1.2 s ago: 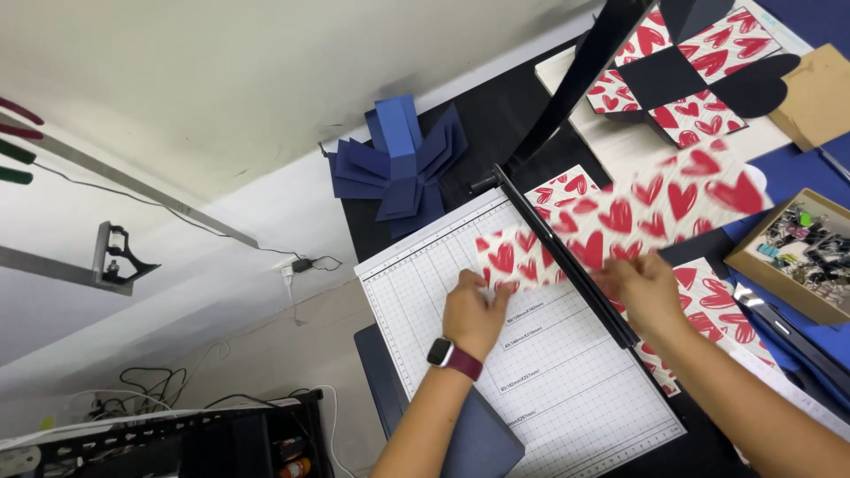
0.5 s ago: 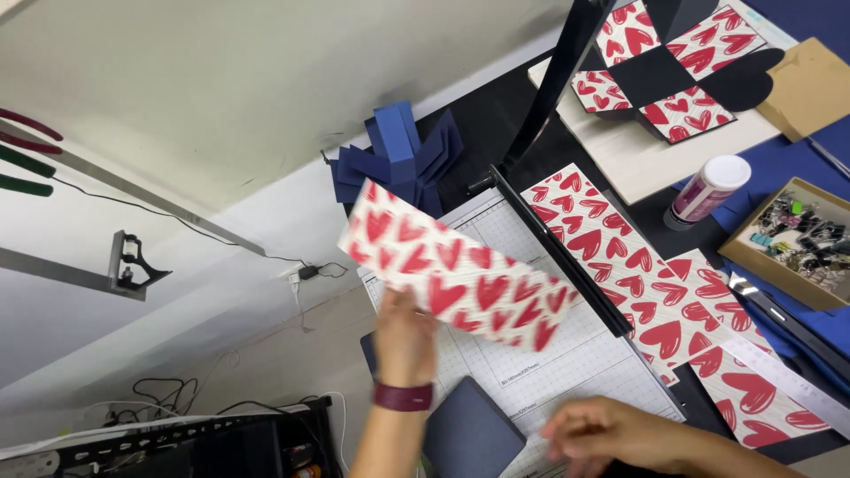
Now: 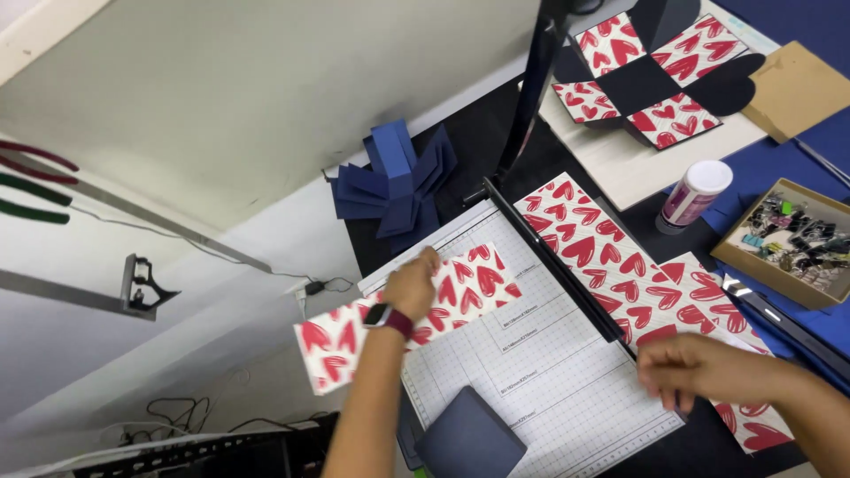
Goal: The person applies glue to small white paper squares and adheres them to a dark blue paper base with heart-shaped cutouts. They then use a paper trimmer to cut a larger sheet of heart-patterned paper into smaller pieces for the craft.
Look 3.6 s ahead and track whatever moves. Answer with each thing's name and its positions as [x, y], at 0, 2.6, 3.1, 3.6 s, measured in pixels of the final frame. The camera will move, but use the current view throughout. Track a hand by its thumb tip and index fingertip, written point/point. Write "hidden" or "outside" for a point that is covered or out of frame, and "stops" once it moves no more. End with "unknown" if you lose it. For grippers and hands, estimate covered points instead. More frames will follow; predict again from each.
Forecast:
heart-patterned paper strip: [412, 313] [427, 275] [444, 274] [433, 300]
black paper trimmer blade arm: [538, 66] hidden [690, 353] [564, 96]
left hand: [416, 282]/[434, 267] [490, 261]/[478, 240] [452, 255]/[434, 242] [362, 323]/[362, 326]

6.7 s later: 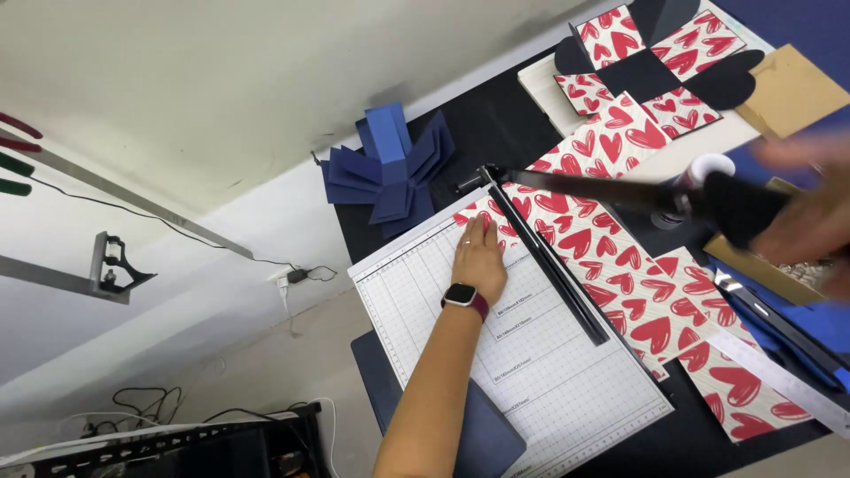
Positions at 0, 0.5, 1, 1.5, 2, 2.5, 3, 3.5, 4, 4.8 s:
heart-patterned paper square: hidden [481, 223] [523, 297] [541, 335] [702, 294] [530, 407] [524, 410] stops
black paper trimmer blade arm: hidden [621, 319] [578, 123] [515, 181] stops
dark blue square box lid: [485, 432] [485, 432] [485, 432] [461, 445] [524, 413] [484, 428] [487, 433] stops
left hand: [501, 249]/[492, 224] [496, 248]/[488, 219] [562, 346]/[523, 291] outside/[400, 418] [534, 477]/[467, 381] outside/[456, 390] outside/[472, 393] stops

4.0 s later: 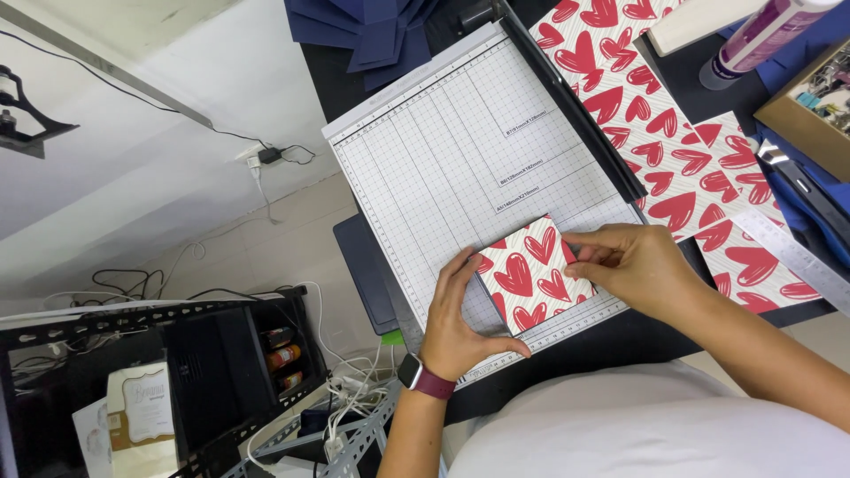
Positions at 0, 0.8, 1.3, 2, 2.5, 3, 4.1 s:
heart-patterned paper square: [534, 275] [533, 273] [533, 275] [545, 271] [528, 250] [471, 273] [527, 268]
dark blue square box lid: [494, 299] [493, 297] [494, 298] [567, 252] [557, 246] [544, 239] hidden
purple tacky glue bottle: [762, 37] [762, 37] [762, 37] [762, 37] [767, 30] [759, 31] [640, 133]
left hand: [529, 354]/[480, 257] [529, 354]/[480, 258] [531, 358]/[478, 261] [567, 332]/[527, 233] [555, 296]/[511, 202] [406, 291]/[484, 220] [452, 258]/[544, 207]
right hand: [568, 271]/[561, 236] [568, 269]/[561, 235] [575, 271]/[565, 237] [575, 266]/[570, 230] [711, 78]/[804, 19] [706, 72]/[761, 45] [634, 170]/[632, 112]

